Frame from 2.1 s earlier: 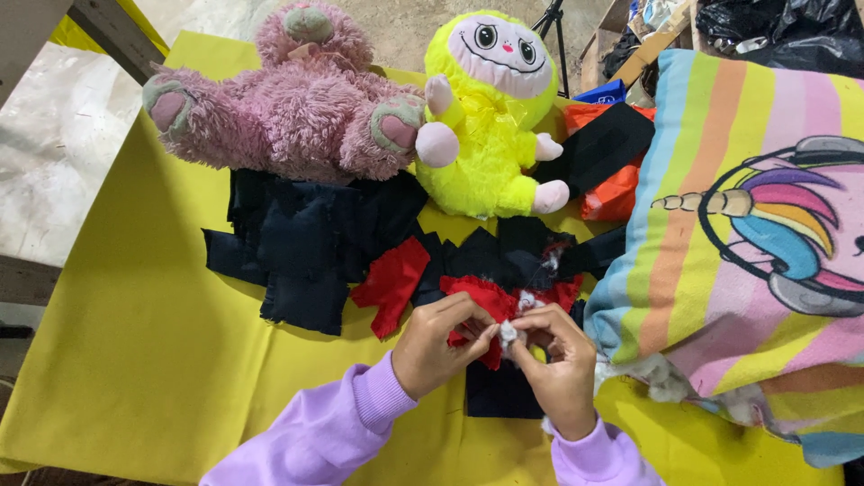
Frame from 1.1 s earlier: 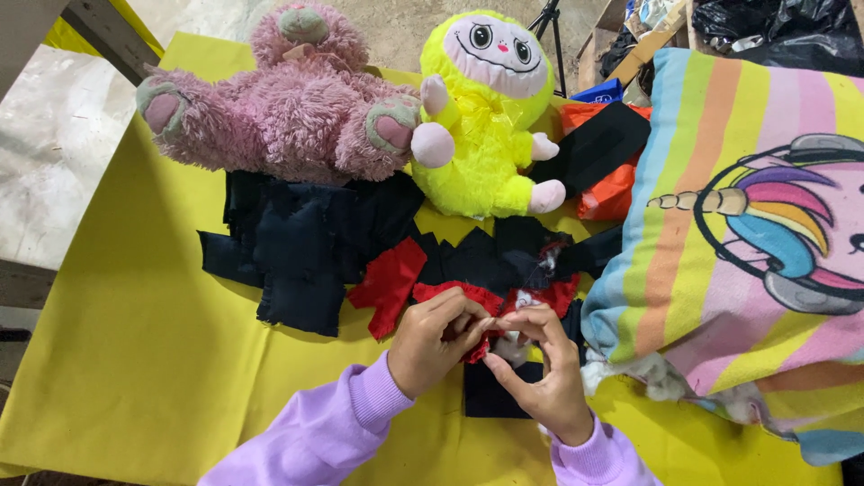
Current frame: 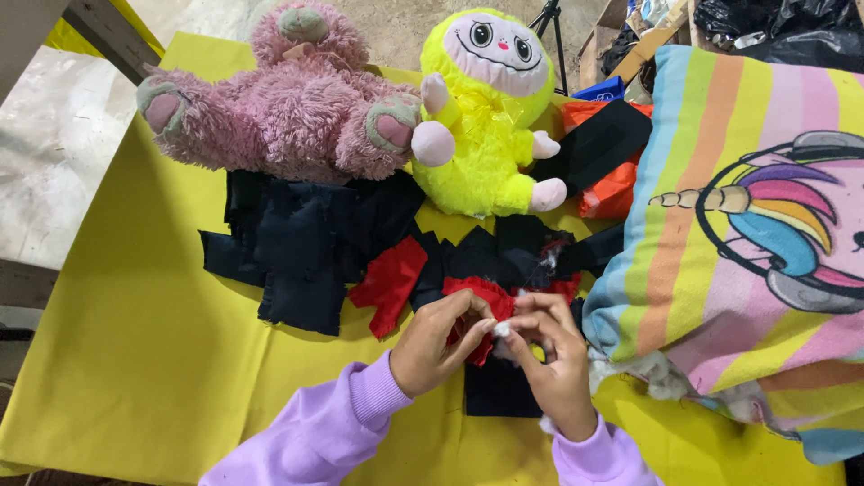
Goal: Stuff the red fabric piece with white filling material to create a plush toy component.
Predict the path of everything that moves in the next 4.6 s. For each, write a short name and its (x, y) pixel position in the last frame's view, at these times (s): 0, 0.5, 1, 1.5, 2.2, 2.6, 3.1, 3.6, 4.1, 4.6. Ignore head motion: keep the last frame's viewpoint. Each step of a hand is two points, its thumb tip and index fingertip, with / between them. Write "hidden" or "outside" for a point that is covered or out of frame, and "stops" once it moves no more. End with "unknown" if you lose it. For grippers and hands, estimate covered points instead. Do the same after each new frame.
left hand: (492, 322)/(487, 323) (503, 332)/(494, 330) (485, 307)/(487, 321) (490, 317)/(487, 320) (496, 324)/(490, 327) (506, 342)/(499, 343) (482, 310)/(469, 305) (486, 312)/(476, 327) (486, 315)/(483, 319) (486, 314)/(490, 306)
right hand: (508, 332)/(503, 326) (510, 330)/(514, 329) (499, 338)/(493, 321) (482, 353)/(496, 339) (495, 334)/(508, 326) (492, 348)/(496, 314) (521, 338)/(542, 336) (505, 342)/(518, 320) (503, 338)/(498, 314) (488, 343)/(494, 317)

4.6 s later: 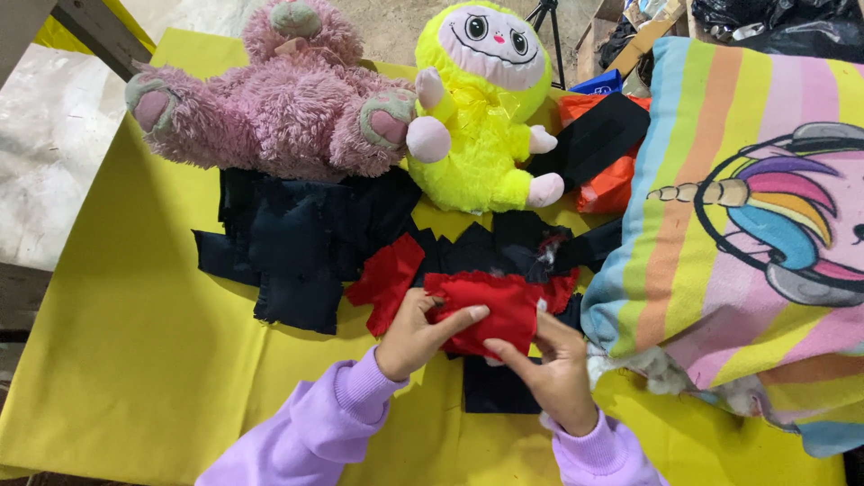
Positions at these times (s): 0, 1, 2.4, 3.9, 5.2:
red fabric pouch: (483, 312) (504, 317) (506, 308) (506, 310) (502, 331)
left hand: (486, 311)/(490, 303) (489, 328)/(480, 305) (486, 316)/(469, 276) (480, 308)/(473, 274) (488, 319)/(485, 328)
right hand: (488, 341)/(493, 314) (503, 346)/(496, 366) (488, 351)/(488, 327) (494, 349)/(506, 370) (488, 374)/(475, 354)

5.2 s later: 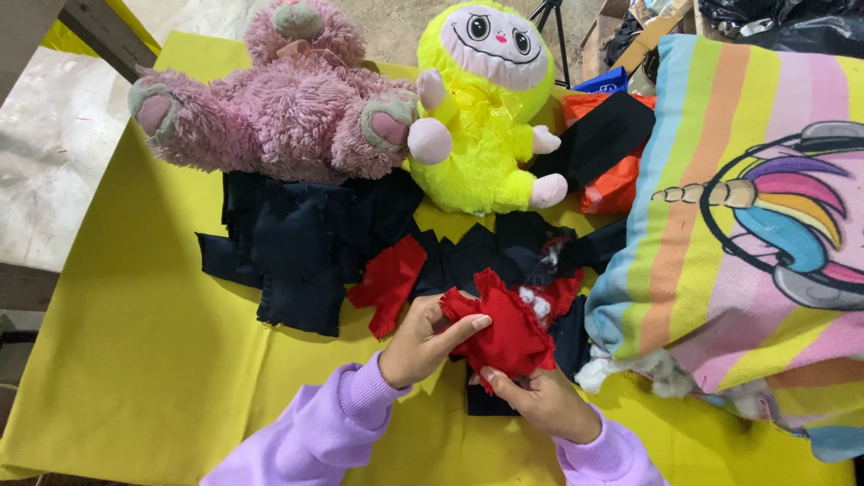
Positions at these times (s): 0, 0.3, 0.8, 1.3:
red fabric pouch: (502, 331) (500, 327) (495, 314) (493, 301)
left hand: (488, 319)/(485, 328) (483, 315)/(447, 339) (486, 320)/(479, 333) (484, 309)/(448, 333)
right hand: (490, 374)/(476, 354) (476, 367)/(490, 388) (465, 376)/(473, 337) (499, 338)/(508, 332)

